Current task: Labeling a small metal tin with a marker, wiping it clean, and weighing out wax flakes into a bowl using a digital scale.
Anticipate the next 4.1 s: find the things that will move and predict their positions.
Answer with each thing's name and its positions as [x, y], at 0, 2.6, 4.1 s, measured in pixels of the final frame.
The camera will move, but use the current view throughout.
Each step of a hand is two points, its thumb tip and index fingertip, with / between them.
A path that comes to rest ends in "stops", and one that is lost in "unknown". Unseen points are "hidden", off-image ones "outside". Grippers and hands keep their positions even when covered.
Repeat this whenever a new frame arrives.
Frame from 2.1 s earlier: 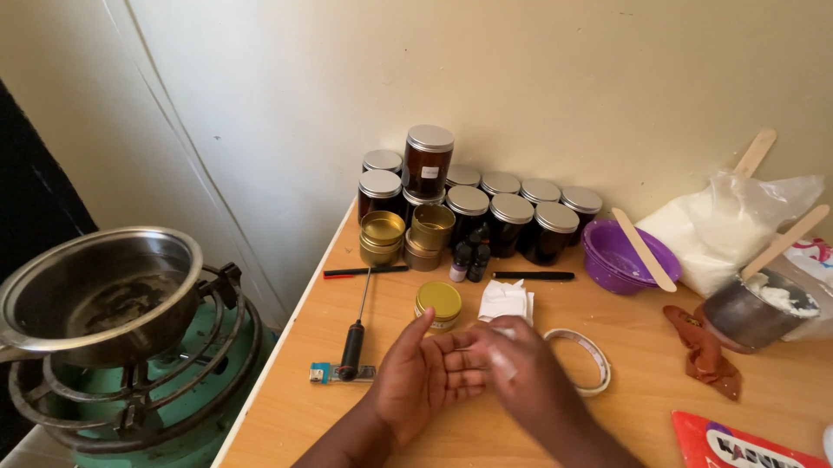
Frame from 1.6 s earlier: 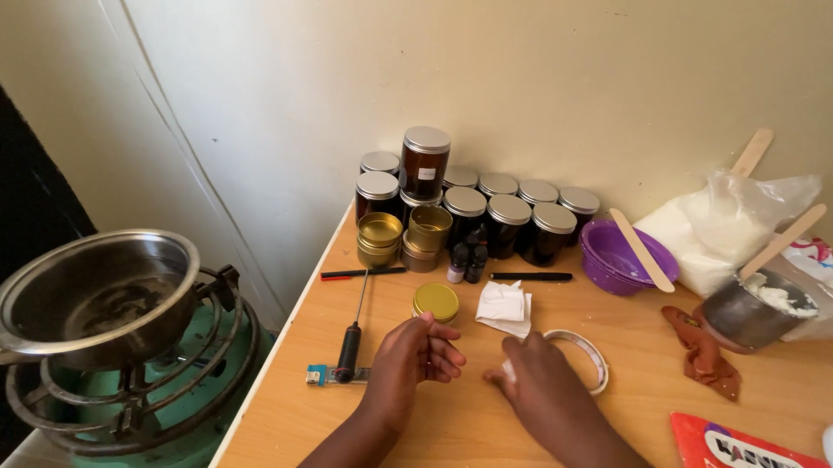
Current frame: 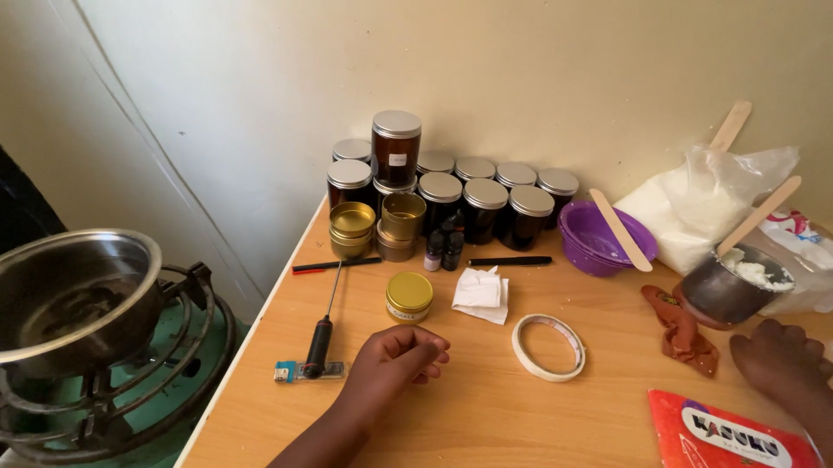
left hand: [439, 340]/[445, 350] [425, 335]/[452, 349] outside/[489, 379]

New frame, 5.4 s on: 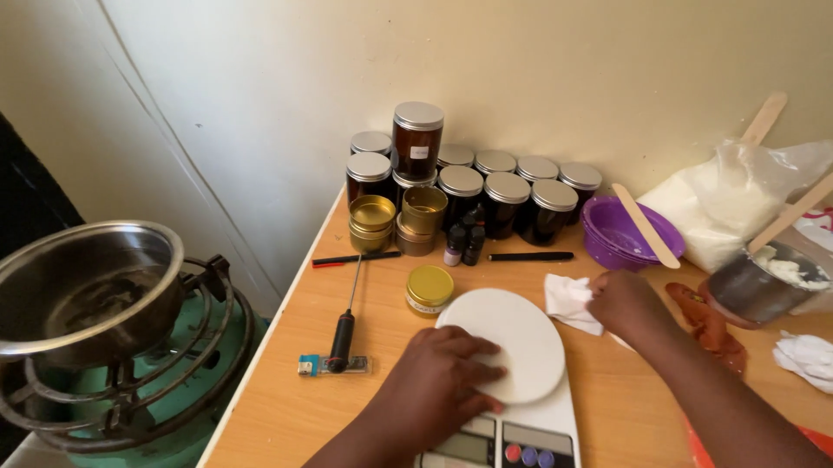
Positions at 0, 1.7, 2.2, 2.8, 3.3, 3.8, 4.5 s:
white digital kitchen scale: [501, 377] [513, 358] stops
folded white tissue: [573, 303] [596, 305] stops
flat wooden stick: [646, 226] [646, 226] [646, 226] [646, 226] [633, 213] [625, 193] [617, 206]
left hand: [504, 412]/[508, 375] [494, 461]/[485, 331] [491, 455]/[485, 329] [495, 461]/[490, 331] [489, 452]/[494, 334] [483, 448]/[497, 335] [489, 453]/[492, 336]

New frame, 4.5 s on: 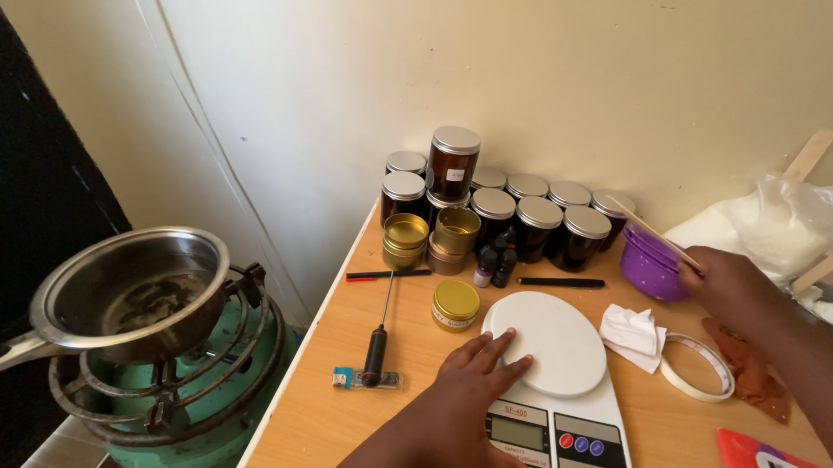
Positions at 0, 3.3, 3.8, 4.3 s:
flat wooden stick: [657, 235] [736, 395] stops
purple plastic bowl: [655, 260] [574, 297] stops
left hand: outside/[530, 358] [501, 426]/[507, 335] [495, 410]/[502, 329] [539, 434]/[499, 311]

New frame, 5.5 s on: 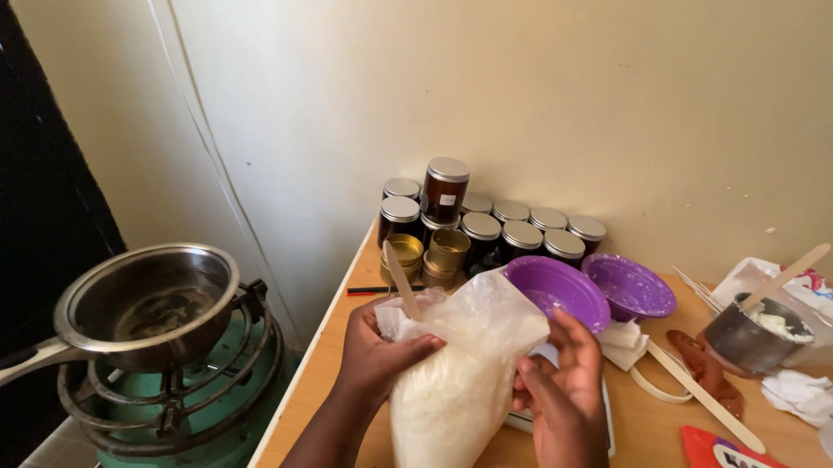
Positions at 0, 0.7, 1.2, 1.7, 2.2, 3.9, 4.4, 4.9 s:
folded white tissue: [622, 343] [622, 343] [622, 343] [622, 343] [622, 343] hidden hidden [779, 455]
plastic bag of wax flakes: [456, 377] [459, 389] [476, 386] [455, 375] [447, 375] [447, 380] stops
wooden scooping spatula: [400, 279] [427, 297] [451, 312] [457, 287] [447, 286] [454, 284] stops
left hand: [445, 343]/[440, 304] [350, 285]/[433, 290] [425, 312]/[443, 287] [414, 305]/[426, 284] [411, 303]/[434, 307] [419, 310]/[429, 327] [417, 309]/[417, 328] [417, 311]/[420, 326]
right hand: [525, 366]/[554, 314] [443, 441]/[540, 348] [422, 463]/[545, 378] [430, 455]/[493, 356] [484, 437]/[507, 351] unknown

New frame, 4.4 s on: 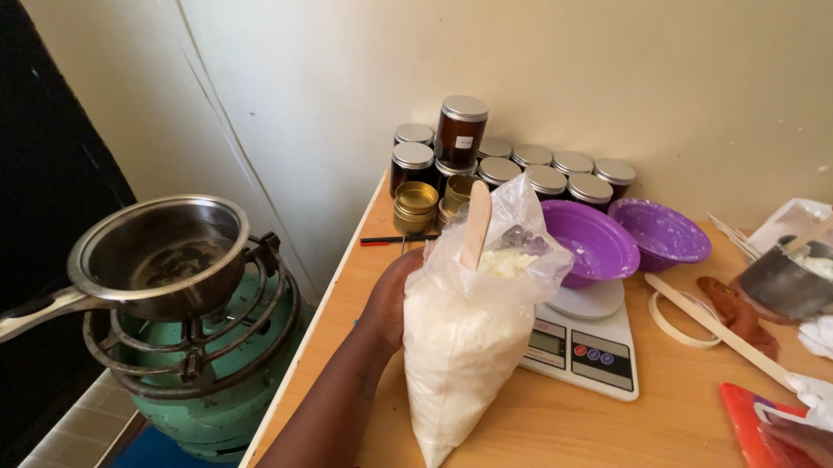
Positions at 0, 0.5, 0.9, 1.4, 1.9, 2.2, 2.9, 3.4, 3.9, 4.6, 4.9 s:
white digital kitchen scale: [581, 330] [581, 330] [581, 330] [585, 315] [589, 336] [599, 349] stops
wooden scooping spatula: [475, 226] [473, 226] [468, 227] [469, 234] [468, 234] [469, 234] [466, 236] [464, 233] [457, 230] [461, 225] [462, 226]
left hand: [433, 257]/[434, 277] [433, 259]/[437, 275] [430, 255]/[437, 272] [435, 265]/[442, 276] [433, 261]/[439, 272] [432, 263]/[446, 269] [433, 264]/[440, 275] [431, 260]/[440, 274] [425, 260]/[441, 266] [425, 260]/[433, 269] [427, 256]/[441, 262]

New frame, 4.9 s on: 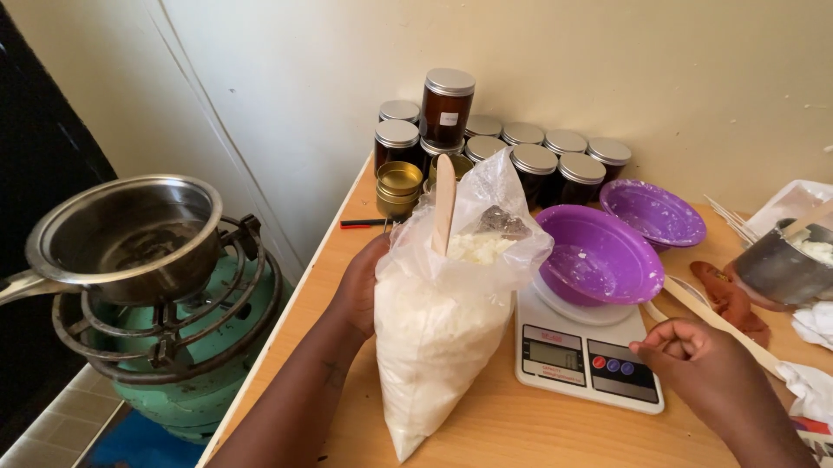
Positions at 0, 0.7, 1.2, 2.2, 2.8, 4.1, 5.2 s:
purple plastic bowl: [599, 256] [599, 256] [599, 256] [583, 249] [587, 250] [566, 271] [566, 271]
plastic bag of wax flakes: [445, 312] [445, 312] [445, 313] [443, 315] [443, 316] [450, 314] [461, 323]
wooden scooping spatula: [442, 205] [444, 205] [442, 206] [442, 206] [440, 209] [442, 223] [529, 215]
left hand: [405, 237]/[420, 243] [403, 244]/[405, 256] [404, 240]/[416, 248] [405, 242]/[417, 248] [404, 243]/[416, 249] [402, 239]/[407, 266] [425, 340]/[453, 221]
right hand: [633, 346]/[646, 359] [635, 345]/[649, 361] [663, 331]/[658, 333] [637, 262]/[574, 277] [630, 269]/[599, 276] [519, 185]/[510, 161] [546, 193]/[513, 200]

